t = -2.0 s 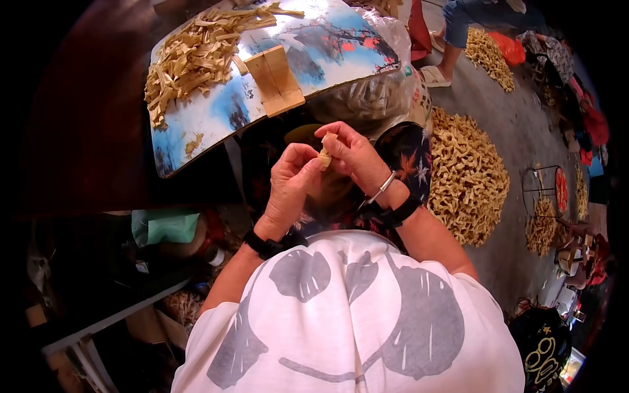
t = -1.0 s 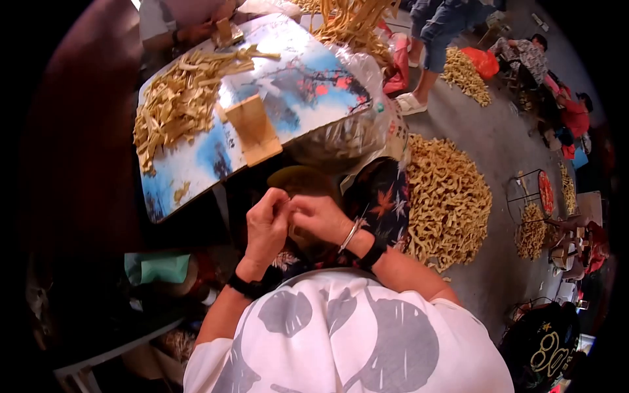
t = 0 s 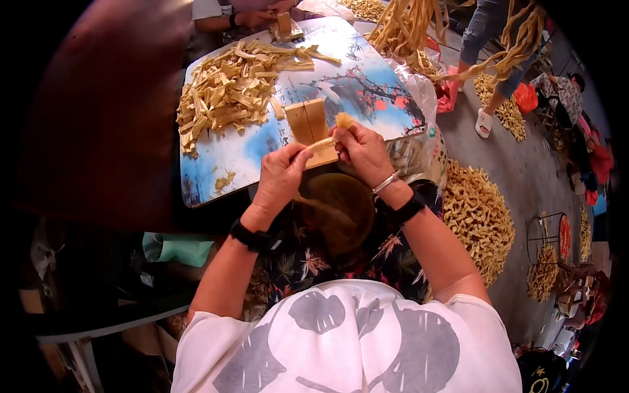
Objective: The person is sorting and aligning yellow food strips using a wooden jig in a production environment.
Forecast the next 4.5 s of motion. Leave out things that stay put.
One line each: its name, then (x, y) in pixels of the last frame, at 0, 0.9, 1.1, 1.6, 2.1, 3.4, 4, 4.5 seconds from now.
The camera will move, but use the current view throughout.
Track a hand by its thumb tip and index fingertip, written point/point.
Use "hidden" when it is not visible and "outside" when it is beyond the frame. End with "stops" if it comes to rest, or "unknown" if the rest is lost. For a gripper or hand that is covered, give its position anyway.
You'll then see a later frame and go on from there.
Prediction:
long yellow tofu skin strip: (316, 146) (310, 184) (338, 183) hidden hidden hidden (365, 230) (367, 221)
left hand: (308, 152)/(308, 155) (307, 162)/(311, 159) (333, 186)/(334, 184) (345, 219)/(351, 224) (358, 239)/(362, 233) (361, 233)/(366, 222) (363, 234)/(369, 225) (366, 238)/(365, 224)
right hand: (335, 131)/(332, 137) (348, 167)/(350, 166) (338, 196)/(345, 183) (344, 236)/(338, 228) (374, 213)/(378, 210) (358, 216)/(354, 219) (368, 226)/(359, 224) (370, 217)/(361, 223)

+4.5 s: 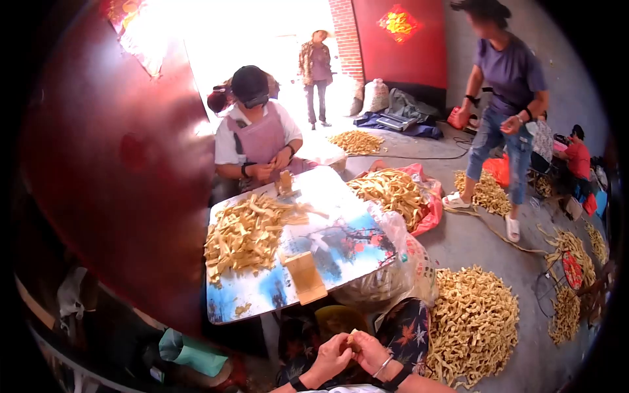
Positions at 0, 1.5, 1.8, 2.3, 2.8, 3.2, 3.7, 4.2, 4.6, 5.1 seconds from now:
long yellow tofu skin strip: (352, 336) (351, 331) (354, 328) (342, 333) (303, 274) (303, 269) (315, 313) (339, 344) (358, 341) (347, 333)
left hand: (351, 348)/(349, 338) (345, 333)/(346, 333) (347, 335)/(347, 338) (332, 338)/(333, 341) (292, 280)/(293, 281) (295, 271)/(295, 273) (314, 308)/(318, 303) (340, 331)/(348, 337) (346, 343)/(357, 338) (343, 336)/(350, 327)
right hand: (355, 333)/(348, 338) (358, 311)/(355, 320) (365, 307)/(360, 317) (352, 324)/(354, 324) (315, 265)/(317, 269) (313, 267)/(318, 266) (335, 312)/(340, 303) (340, 345)/(339, 340) (364, 329)/(361, 331) (348, 331)/(345, 334)

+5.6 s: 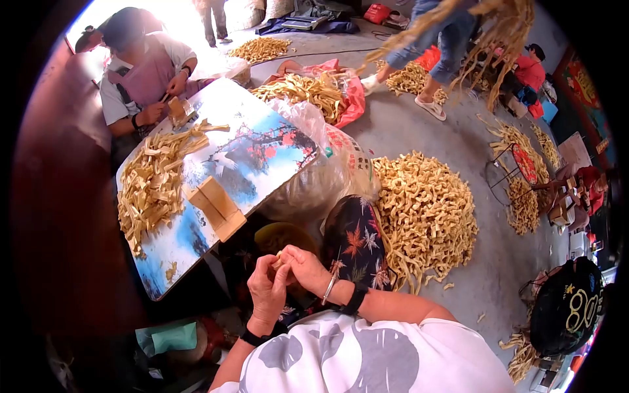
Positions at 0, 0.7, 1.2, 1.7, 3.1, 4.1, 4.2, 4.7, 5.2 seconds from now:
long yellow tofu skin strip: (279, 261) (256, 255) (270, 252) (230, 241) (226, 228) (213, 206) (234, 250) (233, 259) (286, 245)
short yellow tofu skin piece: hidden hidden hidden hidden (200, 222) (191, 203) (188, 206) (161, 236) hidden
left hand: (280, 263)/(279, 262) (262, 261)/(264, 253) (265, 270)/(275, 276) (221, 253)/(228, 258) (218, 221)/(220, 221) (208, 199)/(206, 200) (206, 202)/(204, 202) (171, 230)/(180, 224) (268, 261)/(273, 264)
right hand: (282, 254)/(280, 260) (274, 267)/(278, 258) (261, 265)/(265, 260) (234, 220)/(239, 229) (228, 222)/(232, 219) (217, 205)/(220, 203) (221, 203)/(223, 201) (281, 249)/(282, 239) (280, 247)/(277, 245)

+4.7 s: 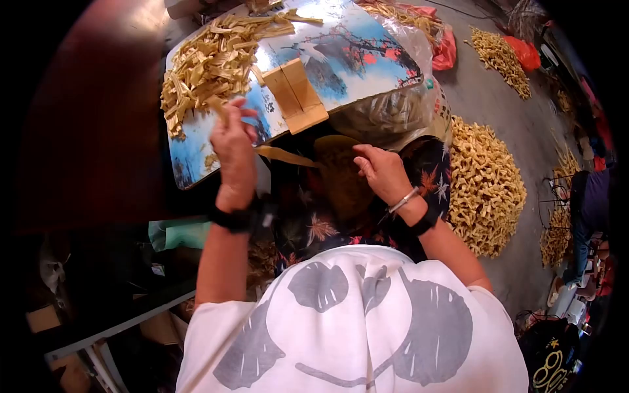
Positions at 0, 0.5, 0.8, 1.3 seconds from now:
long yellow tofu skin strip: (295, 158) (373, 158) (354, 188) (355, 187)
left hand: (233, 103)/(246, 100) (339, 170)/(340, 176) (353, 184)/(355, 184) (344, 184)/(353, 168)
right hand: (356, 162)/(358, 152) (366, 159)/(363, 155) (361, 207)/(359, 201) (356, 173)/(354, 179)

